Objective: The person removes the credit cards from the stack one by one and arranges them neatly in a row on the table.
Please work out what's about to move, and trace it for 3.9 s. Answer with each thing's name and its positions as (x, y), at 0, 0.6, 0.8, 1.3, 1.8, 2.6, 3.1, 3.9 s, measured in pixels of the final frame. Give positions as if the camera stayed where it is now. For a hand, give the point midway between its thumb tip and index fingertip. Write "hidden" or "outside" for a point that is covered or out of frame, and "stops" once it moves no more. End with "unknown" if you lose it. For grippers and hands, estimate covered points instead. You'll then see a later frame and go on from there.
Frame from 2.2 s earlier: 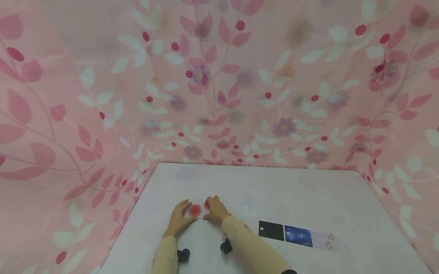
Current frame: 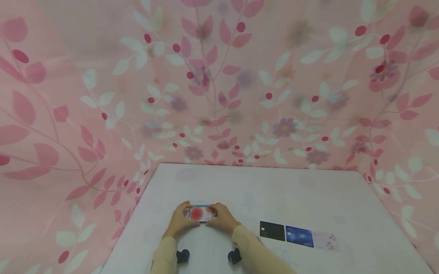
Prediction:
white card with red circles: (200, 215) (209, 213) (211, 214) (218, 213) (227, 213) (237, 215) (241, 219) (246, 222)
left hand: (194, 217) (201, 217) (203, 217) (210, 216) (219, 215) (229, 217) (233, 220) (237, 225)
right hand: (205, 217) (214, 215) (217, 215) (224, 214) (233, 215) (244, 217) (247, 220) (251, 225)

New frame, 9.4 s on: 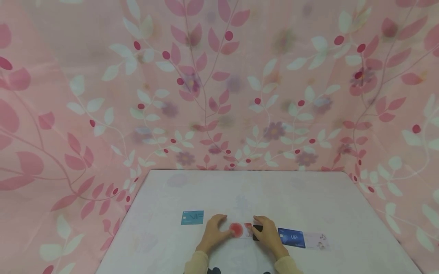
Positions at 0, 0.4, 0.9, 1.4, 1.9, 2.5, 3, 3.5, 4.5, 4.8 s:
left hand: (229, 226) (223, 221) (211, 216) (199, 213) (188, 211) (181, 213) (184, 218) stops
right hand: (250, 224) (243, 222) (232, 216) (222, 214) (214, 210) (206, 211) (201, 218) (198, 217) stops

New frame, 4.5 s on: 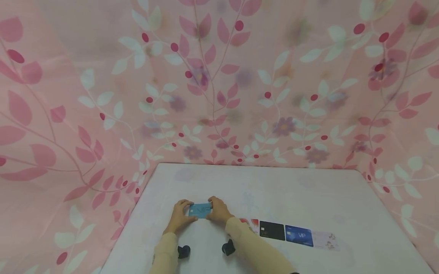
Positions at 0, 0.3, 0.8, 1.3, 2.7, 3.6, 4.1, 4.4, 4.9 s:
teal VIP card: (200, 210) (200, 211) (199, 214) (202, 214) (212, 218) (216, 219) (218, 220) stops
left hand: (193, 213) (193, 213) (193, 216) (194, 217) (204, 220) (208, 221) (209, 222) stops
right hand: (205, 211) (204, 212) (203, 215) (207, 217) (218, 221) (221, 222) (223, 223) stops

